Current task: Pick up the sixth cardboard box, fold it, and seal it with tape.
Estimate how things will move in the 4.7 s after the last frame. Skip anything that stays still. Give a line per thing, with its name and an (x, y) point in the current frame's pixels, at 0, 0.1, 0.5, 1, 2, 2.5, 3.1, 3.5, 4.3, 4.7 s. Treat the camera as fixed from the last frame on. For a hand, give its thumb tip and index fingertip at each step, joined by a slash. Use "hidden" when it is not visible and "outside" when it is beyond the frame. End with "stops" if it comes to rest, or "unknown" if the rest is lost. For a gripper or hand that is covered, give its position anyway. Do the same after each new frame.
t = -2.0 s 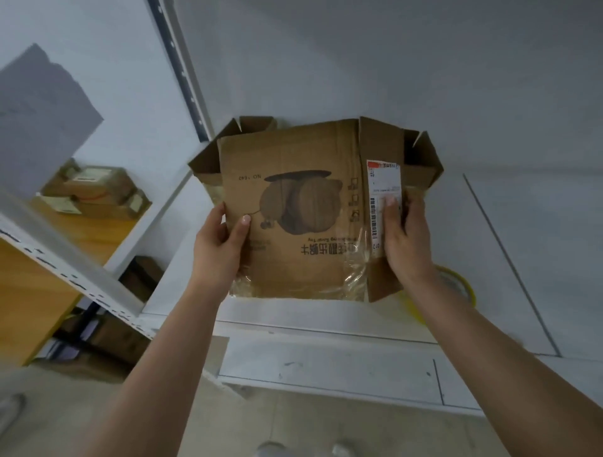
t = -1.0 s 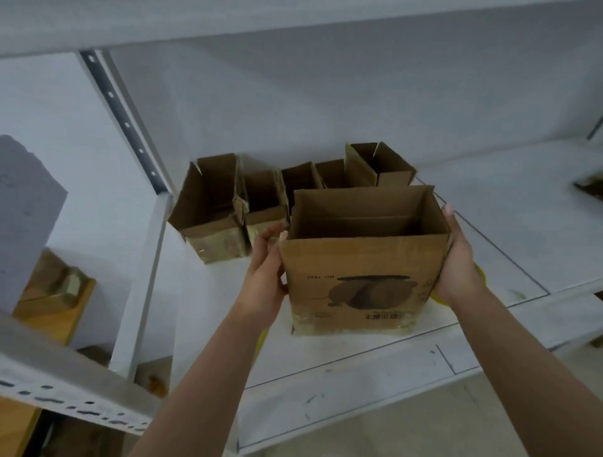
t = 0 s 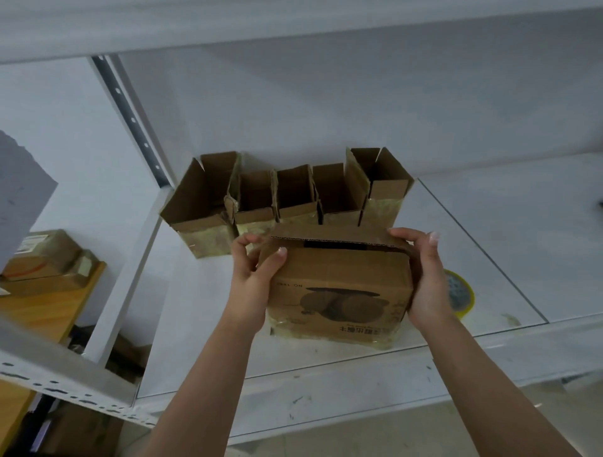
printed cardboard box with labels: (336, 285) (340, 286) (346, 286) (349, 286) (332, 287) (332, 287) (336, 286) (337, 288) (337, 288) (341, 285)
yellow tape roll: (450, 294) (450, 294) (450, 294) (451, 301) (336, 226) (341, 228) (314, 227) (315, 227) (319, 222) (401, 231)
left hand: (286, 246)/(266, 237) (285, 247)/(265, 232) (342, 243)/(334, 215) (343, 247)/(334, 217) (286, 195)/(309, 184) (252, 196)/(273, 190) (259, 239)/(283, 242) (264, 269)/(289, 267) (322, 226)/(293, 198) (338, 262)/(305, 204)
right hand: (424, 230)/(387, 232) (397, 238)/(389, 235) (409, 241)/(396, 226) (444, 311)/(436, 297) (326, 212)/(322, 219) (309, 177)/(336, 214) (305, 175)/(307, 207) (306, 173)/(307, 205) (342, 188)/(319, 209) (374, 182)/(378, 206)

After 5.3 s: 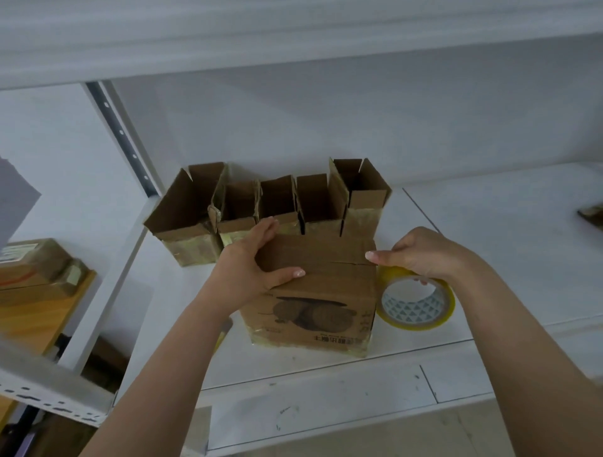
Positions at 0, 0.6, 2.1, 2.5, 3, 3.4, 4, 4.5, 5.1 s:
printed cardboard box with labels: (314, 294) (309, 296) (310, 293) (310, 293) (310, 293) (310, 293) (301, 291) (308, 296) (298, 289)
yellow tape roll: (416, 298) (416, 296) (417, 292) (417, 297) (441, 316) (452, 317) (442, 335) (435, 309) (400, 304)
yellow utility knife: (222, 335) (222, 335) (364, 235) (366, 234) (390, 258) (398, 267) (383, 237) (387, 258) (341, 269)
left hand: (302, 272)/(275, 213) (355, 301)/(342, 246) (361, 220)/(369, 240) (369, 225)/(372, 250) (399, 252)/(377, 277) (399, 259)/(374, 269) (376, 255)/(362, 240) (371, 283)/(375, 276) (353, 286)/(338, 275)
right hand: (361, 252)/(396, 275) (358, 254)/(381, 264) (387, 222)/(380, 243) (415, 262)/(400, 260) (409, 271)/(402, 277) (421, 263)/(414, 272) (415, 284)/(410, 294) (420, 255)/(415, 260) (384, 250)/(377, 260)

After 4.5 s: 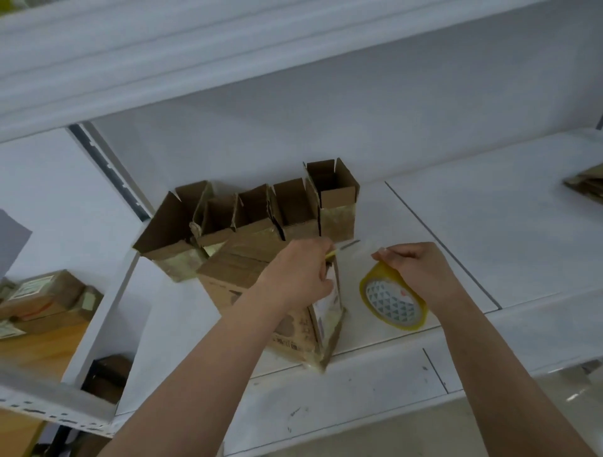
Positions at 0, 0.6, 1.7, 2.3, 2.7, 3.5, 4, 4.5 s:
printed cardboard box with labels: (273, 297) (263, 290) stops
yellow tape roll: (394, 296) (359, 295) (343, 289) (341, 283) (343, 280) (347, 304) (334, 327) (333, 330)
yellow utility knife: (334, 253) (290, 268) (237, 293) (277, 232) (261, 235) (147, 302) (191, 326) (203, 338)
left hand: (328, 278)/(326, 271) (308, 282)/(291, 274) (257, 315)/(270, 265) (320, 221)/(304, 246) (288, 228)/(281, 252) (170, 285)/(181, 301) (206, 309)/(214, 338) (216, 325)/(220, 350)
right hand: (377, 246)/(370, 251) (341, 245)/(334, 255) (325, 240)/(317, 248) (315, 228)/(307, 244) (332, 235)/(320, 233) (302, 267)/(313, 270) (295, 294)/(306, 293) (294, 295)/(303, 294)

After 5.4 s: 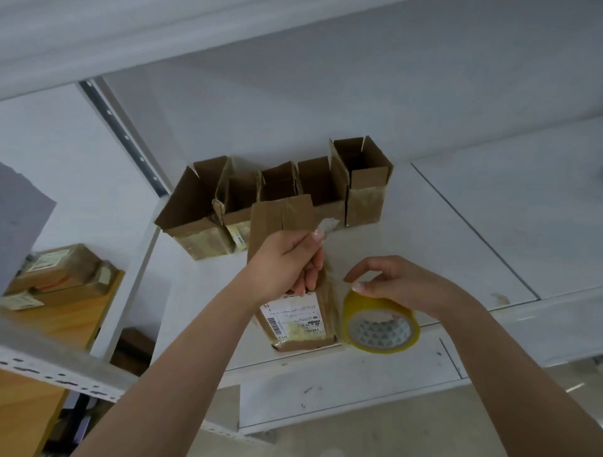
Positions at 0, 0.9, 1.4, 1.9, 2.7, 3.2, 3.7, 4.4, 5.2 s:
printed cardboard box with labels: (290, 273) (290, 273) (290, 273) (290, 273) (290, 273) (290, 273) (290, 273) (290, 273) (275, 276)
yellow tape roll: (380, 321) (415, 329) (404, 349) (438, 300) (415, 269) (392, 270) (362, 237) (400, 279) (399, 283)
yellow utility knife: (318, 236) (364, 283) (332, 247) (362, 215) (365, 211) (334, 228) (302, 227) (218, 326) hidden
left hand: (322, 229)/(318, 266) (351, 275)/(325, 293) (332, 266)/(318, 265) (388, 232)/(343, 229) (369, 196)/(381, 223) (373, 236)/(366, 241) (337, 230)/(346, 244) (228, 328)/(225, 324) (281, 301)/(280, 255)
right hand: (348, 285)/(344, 282) (365, 277)/(362, 292) (361, 301)/(357, 308) (395, 253)/(389, 256) (397, 220)/(380, 227) (380, 218)/(364, 225) (361, 203)/(360, 192) (387, 290)/(385, 275) (284, 305)/(283, 248)

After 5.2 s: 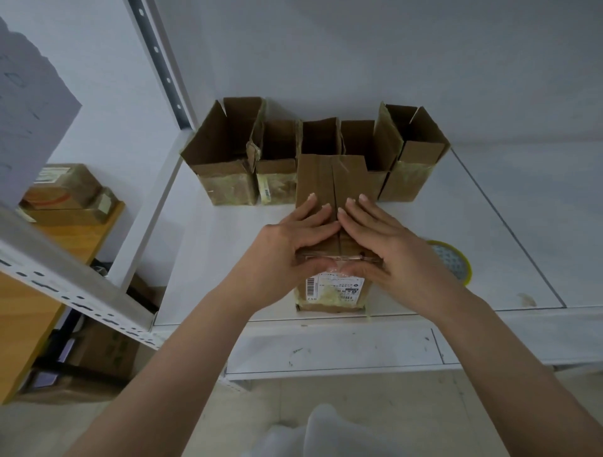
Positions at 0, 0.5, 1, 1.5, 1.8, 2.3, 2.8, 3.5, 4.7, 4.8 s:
printed cardboard box with labels: (334, 236) (332, 236) (332, 235) (343, 235) (348, 235) (350, 235) (347, 235) (349, 236) (349, 216) (345, 226)
left hand: (333, 264)/(338, 214) (290, 228)/(299, 202) (313, 243)/(314, 216) (326, 249)/(320, 214) (330, 248)/(320, 214) (330, 250)/(323, 214) (341, 249)/(338, 217) (401, 191)/(322, 148) (389, 273)/(386, 184) (387, 248)/(388, 184)
right hand: (341, 267)/(339, 208) (339, 264)/(335, 208) (338, 264)/(337, 211) (377, 260)/(402, 285) (407, 263)/(394, 275) (389, 259)/(395, 215) (381, 247)/(372, 216) (404, 235)/(391, 225) (409, 212)/(383, 218) (401, 219)/(379, 229)

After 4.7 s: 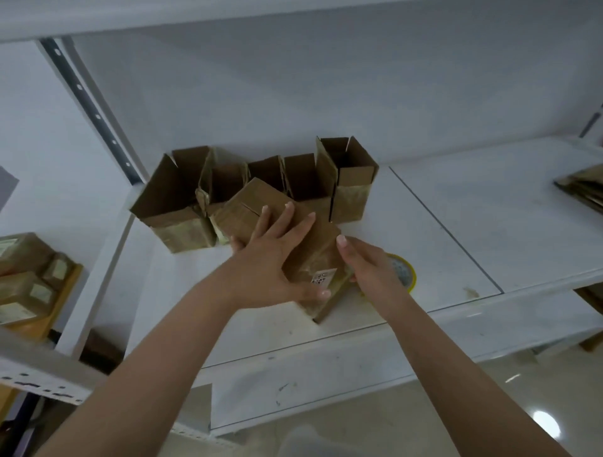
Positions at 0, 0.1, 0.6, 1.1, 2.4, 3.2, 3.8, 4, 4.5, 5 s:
printed cardboard box with labels: (287, 245) (285, 255) (304, 257) stops
yellow tape roll: (392, 275) (392, 275) (388, 280) (383, 216) (395, 279) (375, 292) (374, 294) (387, 301) (374, 301) (369, 303)
yellow utility knife: (205, 334) (205, 334) (205, 334) (205, 334) (205, 334) (205, 334) (205, 334) (205, 334) (205, 334) (215, 320)
left hand: (328, 292)/(316, 212) (325, 269)/(318, 211) (318, 269)/(329, 232) (349, 228)/(322, 170) (226, 231)/(239, 236) (258, 276)/(275, 309) (340, 239)/(337, 208) (340, 239)/(337, 207) (230, 265)/(218, 263) (205, 330)/(204, 336)
right hand: (338, 234)/(321, 241) (332, 241)/(319, 252) (377, 304)/(381, 294) (369, 228)/(377, 236) (352, 240)/(371, 258) (341, 254)/(352, 273) (361, 257)/(350, 264) (349, 261)/(348, 264) (350, 266)/(346, 270) (346, 264)/(343, 267)

